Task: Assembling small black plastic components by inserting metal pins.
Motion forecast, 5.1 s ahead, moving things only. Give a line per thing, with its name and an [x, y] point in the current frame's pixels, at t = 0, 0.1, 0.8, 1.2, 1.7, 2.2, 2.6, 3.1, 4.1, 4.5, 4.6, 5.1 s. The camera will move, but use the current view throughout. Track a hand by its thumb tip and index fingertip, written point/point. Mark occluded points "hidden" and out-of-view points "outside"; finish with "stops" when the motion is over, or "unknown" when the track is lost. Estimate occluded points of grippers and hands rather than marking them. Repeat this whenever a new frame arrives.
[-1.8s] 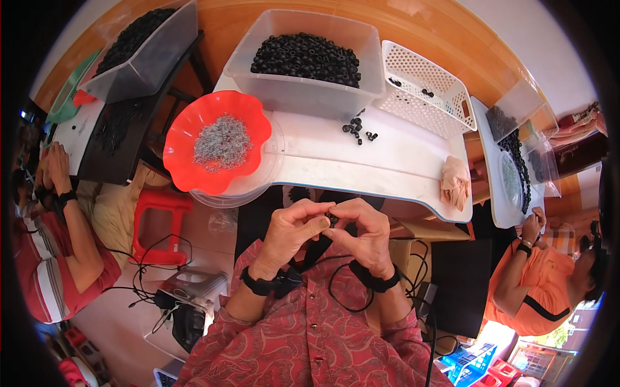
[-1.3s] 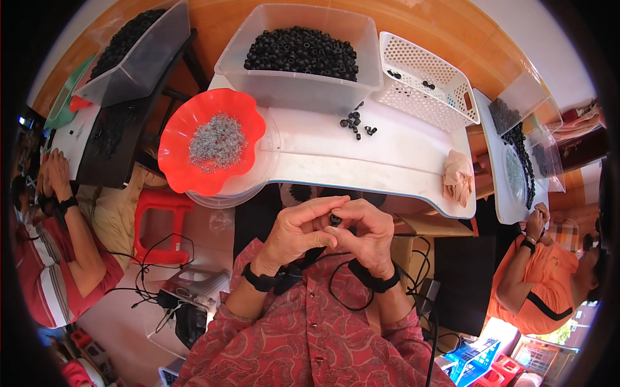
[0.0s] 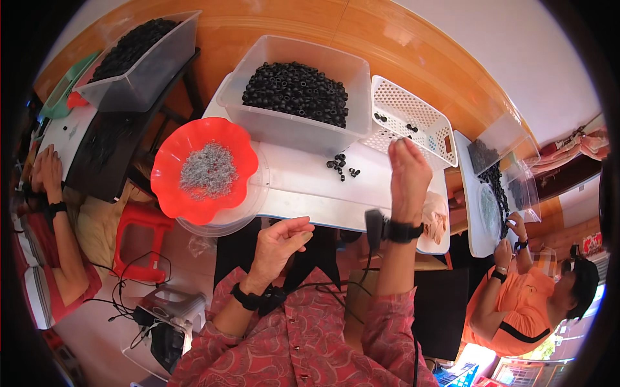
black plastic component: [400, 139] [417, 118] hidden hidden hidden hidden hidden hidden hidden hidden hidden hidden
small black plastic insert: hidden hidden hidden hidden hidden [345, 213] [332, 216] [315, 221] [348, 210] [349, 209] [346, 209] [320, 207]
left hand: [306, 234]/[308, 219] [305, 232]/[306, 218] [302, 231]/[303, 222] [304, 227]/[307, 221] [312, 222]/[314, 215] [309, 224]/[311, 218] [317, 227]/[319, 223] [309, 224]/[315, 220] [346, 178]/[338, 175] [338, 179]/[334, 176] [330, 187]/[329, 183] [286, 209]/[301, 202]
right hand: [398, 142]/[399, 138] [417, 122]/[418, 121] [357, 160]/[346, 145] [352, 169]/[342, 156] [355, 170]/[349, 156] [370, 186]/[368, 180] [343, 219]/[346, 213] [323, 216]/[323, 211] [351, 215]/[352, 206] [352, 213]/[353, 201] [349, 212]/[351, 199] [329, 207]/[321, 200]

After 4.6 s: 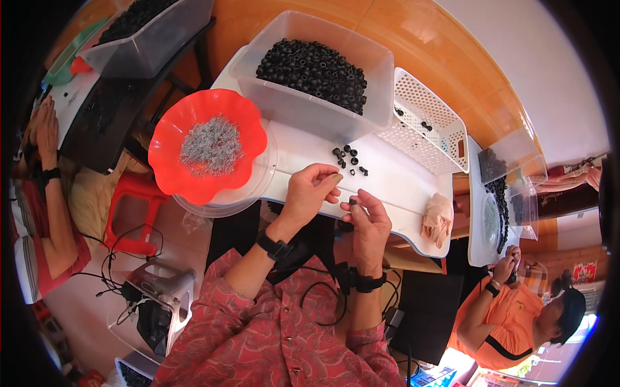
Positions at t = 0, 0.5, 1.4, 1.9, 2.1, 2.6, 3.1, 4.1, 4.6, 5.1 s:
small black plastic insert: [353, 202] [327, 198] hidden hidden hidden hidden hidden hidden hidden hidden
round black plastic cap: hidden [303, 198] [300, 207] [298, 212] [301, 214] hidden hidden [300, 199] [304, 205] [305, 215]
small metal pin: hidden hidden hidden hidden [248, 139] [301, 181] [306, 191] [319, 194] [307, 203] hidden
left hand: [338, 176]/[338, 172] [291, 195]/[308, 190] [283, 204]/[291, 203] [290, 209]/[298, 206] [293, 210]/[302, 206] [296, 197]/[298, 186] [301, 196]/[305, 192] [289, 197]/[301, 188] [296, 205]/[302, 196] [296, 213]/[305, 207]
right hand: [355, 206]/[359, 192] [336, 199]/[329, 189] [245, 153]/[246, 151] [245, 137]/[242, 136] [256, 139]/[256, 136] [308, 184]/[305, 182] [311, 195]/[309, 189] [323, 195]/[322, 191] [312, 213]/[311, 202] [314, 218]/[317, 215]

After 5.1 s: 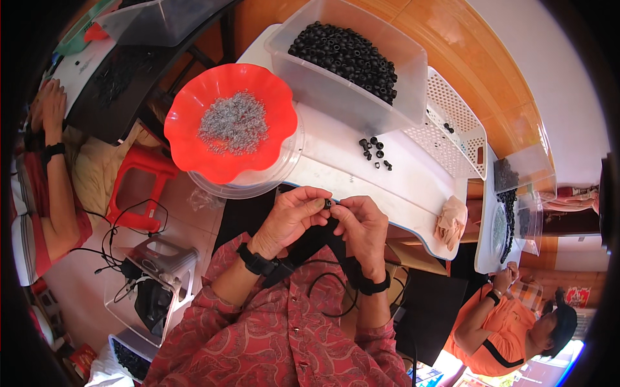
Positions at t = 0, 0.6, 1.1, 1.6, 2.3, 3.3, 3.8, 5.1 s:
right hand: [336, 208]/[339, 204] [333, 217]/[335, 209] [345, 209]/[341, 195] [343, 208]/[342, 197] [347, 209]/[352, 194] [343, 215]/[349, 199] [339, 218]/[346, 205] [333, 220]/[340, 216]

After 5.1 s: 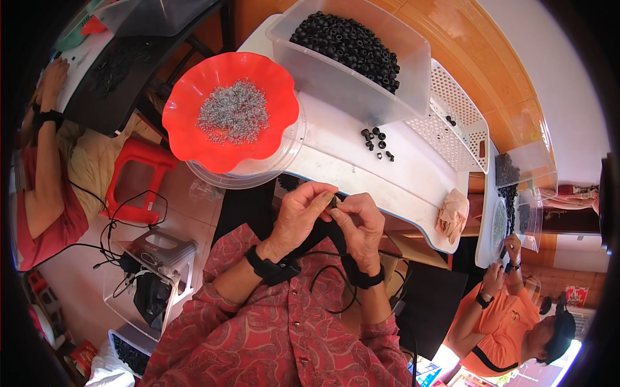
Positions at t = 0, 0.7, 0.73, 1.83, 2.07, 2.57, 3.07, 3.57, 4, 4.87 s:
round black plastic cap: [334, 201] [335, 200] [334, 200] [340, 207] [341, 209] [349, 203] [447, 131] hidden hidden hidden
left hand: [328, 195]/[336, 192] [328, 194]/[335, 189] [329, 194]/[335, 187] [345, 233]/[350, 190] [347, 231]/[350, 194] [350, 225]/[353, 182] [357, 292]/[399, 271] unknown
right hand: [334, 211]/[341, 207] [333, 211]/[343, 197] [334, 211]/[343, 194] [337, 218]/[343, 199] [338, 217]/[342, 201] [347, 213]/[353, 189] [449, 135]/[447, 128] [442, 125]/[443, 121] [428, 144]/[430, 138] [399, 162]/[399, 154]

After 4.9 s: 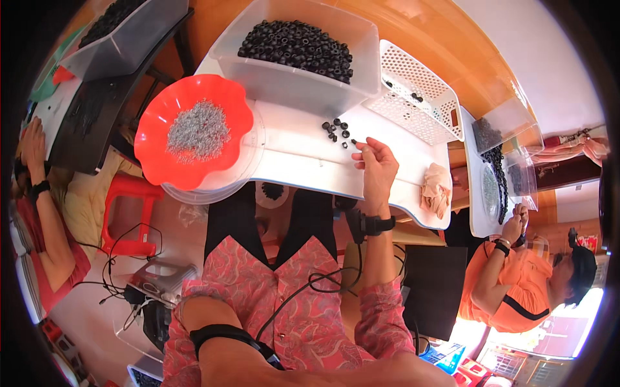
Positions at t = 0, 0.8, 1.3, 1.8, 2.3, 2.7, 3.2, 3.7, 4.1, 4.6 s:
round black plastic cap: [346, 134] [346, 134] [346, 134] [344, 133] [329, 148] [314, 163] [292, 185] hidden hidden hidden
right hand: [367, 147]/[366, 140] [345, 151]/[347, 145] [345, 146]/[348, 144] [348, 139]/[352, 135] [338, 149]/[340, 146] [302, 184]/[303, 180] [312, 158]/[311, 154] [223, 140]/[223, 129] [217, 148]/[215, 135] [218, 143]/[213, 137]

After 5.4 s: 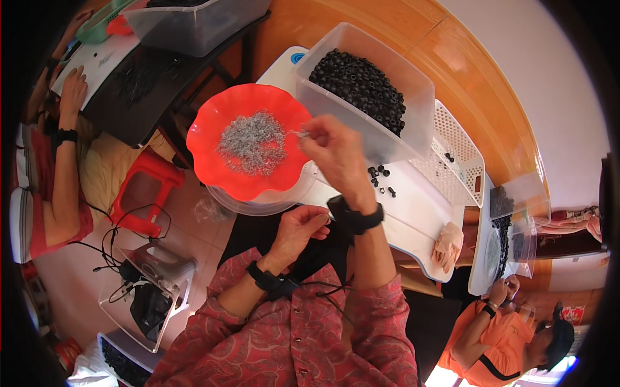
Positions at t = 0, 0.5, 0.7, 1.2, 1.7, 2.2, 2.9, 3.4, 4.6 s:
round black plastic cap: hidden hidden [328, 220] [328, 220] [327, 214] [327, 215] [335, 241] [340, 231] [337, 224]
pinch of metal pins: [299, 134] [354, 163] [354, 165] [344, 170] stops
right hand: [306, 142]/[307, 131] [357, 162]/[356, 156] [359, 164]/[358, 158] [357, 184]/[360, 175] [353, 192]/[358, 191] [338, 225]/[342, 223] [334, 246]/[340, 242] [343, 232]/[344, 230] [363, 213]/[359, 206]

